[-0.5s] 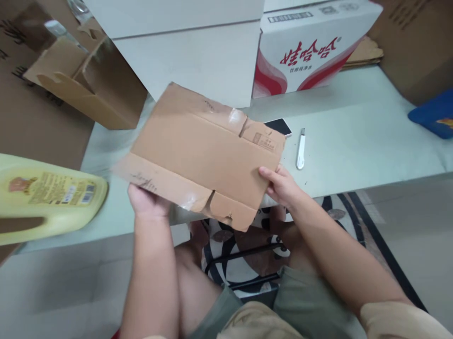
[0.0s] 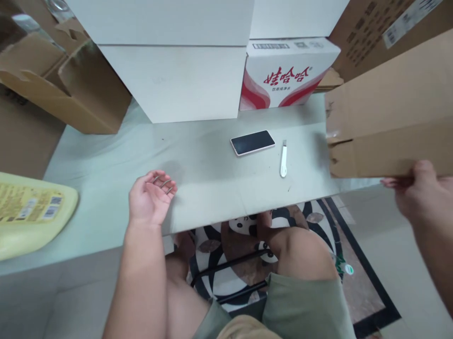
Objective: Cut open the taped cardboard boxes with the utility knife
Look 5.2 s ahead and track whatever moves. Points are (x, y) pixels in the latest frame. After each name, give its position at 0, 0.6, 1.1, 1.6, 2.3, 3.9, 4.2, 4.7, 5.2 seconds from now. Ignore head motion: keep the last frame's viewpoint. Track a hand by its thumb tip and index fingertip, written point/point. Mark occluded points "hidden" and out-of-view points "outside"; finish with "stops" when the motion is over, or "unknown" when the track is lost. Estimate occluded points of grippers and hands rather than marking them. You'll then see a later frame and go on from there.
brown taped cardboard box: (74, 87) (74, 87) (74, 87) (123, 126) (202, 190) (206, 186) (209, 186) (211, 182) (214, 174)
white utility knife: (284, 159) (284, 159) (284, 159) (284, 159) (284, 159) (284, 159) (284, 159) (286, 159) (284, 172)
left hand: (153, 175)/(159, 174) (145, 171)/(152, 176) (101, 183)/(109, 189) (68, 198)/(80, 192) (146, 172)/(151, 168) (190, 191)/(187, 165) (195, 191)/(199, 175) (196, 186)/(198, 175) (201, 179)/(202, 167)
right hand: (405, 154)/(408, 165) (297, 125)/(295, 128) (86, 123)/(77, 119) unknown

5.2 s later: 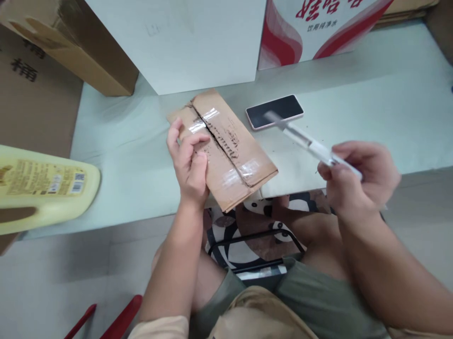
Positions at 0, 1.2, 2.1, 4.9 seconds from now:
brown taped cardboard box: (223, 151) (224, 145) (230, 142) (192, 138)
white utility knife: (315, 147) (275, 198) (370, 130) (338, 128)
left hand: (205, 155)/(208, 142) (206, 151)/(210, 139) (254, 194)/(231, 152) unknown
right hand: (330, 163)/(328, 152) (290, 221)/(270, 214) (327, 174)/(328, 168) (290, 150)/(281, 152)

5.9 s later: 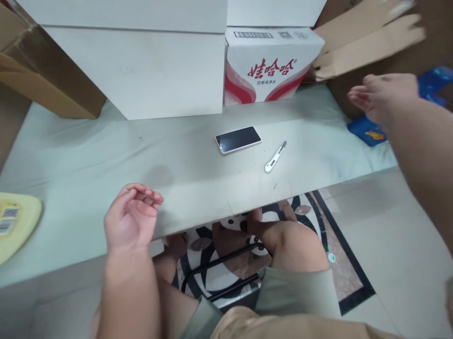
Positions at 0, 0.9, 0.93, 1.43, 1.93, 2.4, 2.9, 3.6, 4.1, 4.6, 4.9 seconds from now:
brown taped cardboard box: (368, 40) hidden hidden hidden (314, 84) stops
brown taped cardboard box: (53, 75) (53, 75) (53, 75) (56, 107) (204, 192) (217, 192) (219, 189) (181, 144) (203, 165) (192, 178) (193, 178)
left hand: (138, 190)/(140, 191) (58, 212)/(47, 241) (62, 209)/(52, 237) (34, 207)/(39, 225) unknown
right hand: (333, 111)/(326, 122) (88, 123)/(74, 120) (78, 120)/(63, 114) (59, 120)/(62, 126) (242, 192)/(254, 183) (263, 181)/(258, 162) (264, 188)/(255, 182) (233, 204)/(219, 169) (244, 206)/(236, 183) (230, 208)/(225, 197) (251, 183)/(245, 171)

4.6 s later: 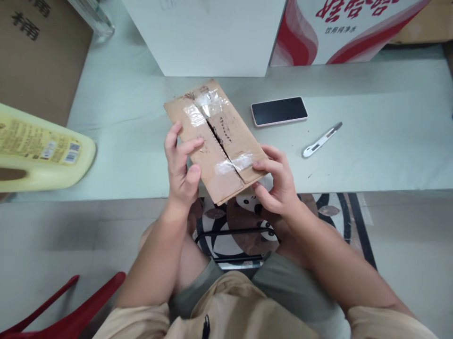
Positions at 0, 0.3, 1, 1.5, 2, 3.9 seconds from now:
white utility knife: (321, 140) (321, 140) (329, 134) (288, 221) (268, 222) (298, 140)
left hand: (198, 170)/(201, 145) (197, 171)/(201, 148) (196, 168)/(204, 145) (194, 168)/(204, 146) (196, 169)/(205, 145) (230, 206)/(210, 153)
right hand: (253, 183)/(252, 170) (282, 161)/(278, 146) (324, 150)/(330, 144) (276, 227)/(271, 232) (263, 226)/(249, 220) (277, 159)/(284, 144)

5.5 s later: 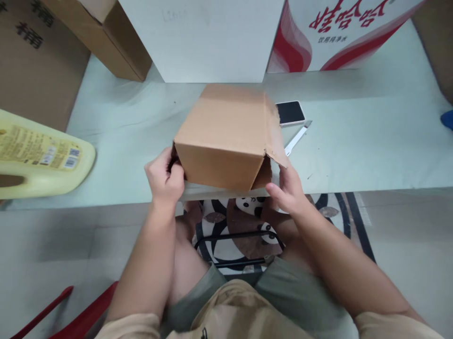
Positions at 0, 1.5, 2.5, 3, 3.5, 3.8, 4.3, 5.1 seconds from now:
brown taped cardboard box: (226, 137) (219, 169) (218, 122) outside outside outside hidden hidden
brown taped cardboard box with striped print: (110, 38) (110, 38) (110, 38) (110, 38) (110, 38) (110, 38) (110, 38) (126, 171)
left hand: (180, 162)/(183, 161) (162, 146)/(171, 155) (160, 136)/(168, 135) (168, 139)/(182, 138) (171, 135)/(188, 135) (153, 131)/(167, 133) (106, 145)/(114, 148) (46, 135)/(68, 122)
right hand: (265, 185)/(262, 149) (287, 158)/(280, 158) (268, 166)/(263, 164) (376, 161)/(375, 164) outside (389, 93)/(394, 86) (167, 87)/(160, 79) unknown

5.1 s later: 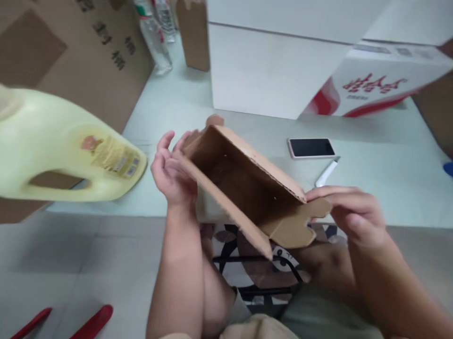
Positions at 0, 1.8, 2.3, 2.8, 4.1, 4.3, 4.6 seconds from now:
brown taped cardboard box with striped print: (244, 188) (277, 166) (264, 160) (254, 156) (287, 161) (288, 160) (292, 162)
white utility knife: (327, 172) (327, 172) (327, 172) (332, 176) (368, 206) (362, 207) (380, 216)
left hand: (159, 147)/(174, 138) (260, 157)/(253, 144) unknown

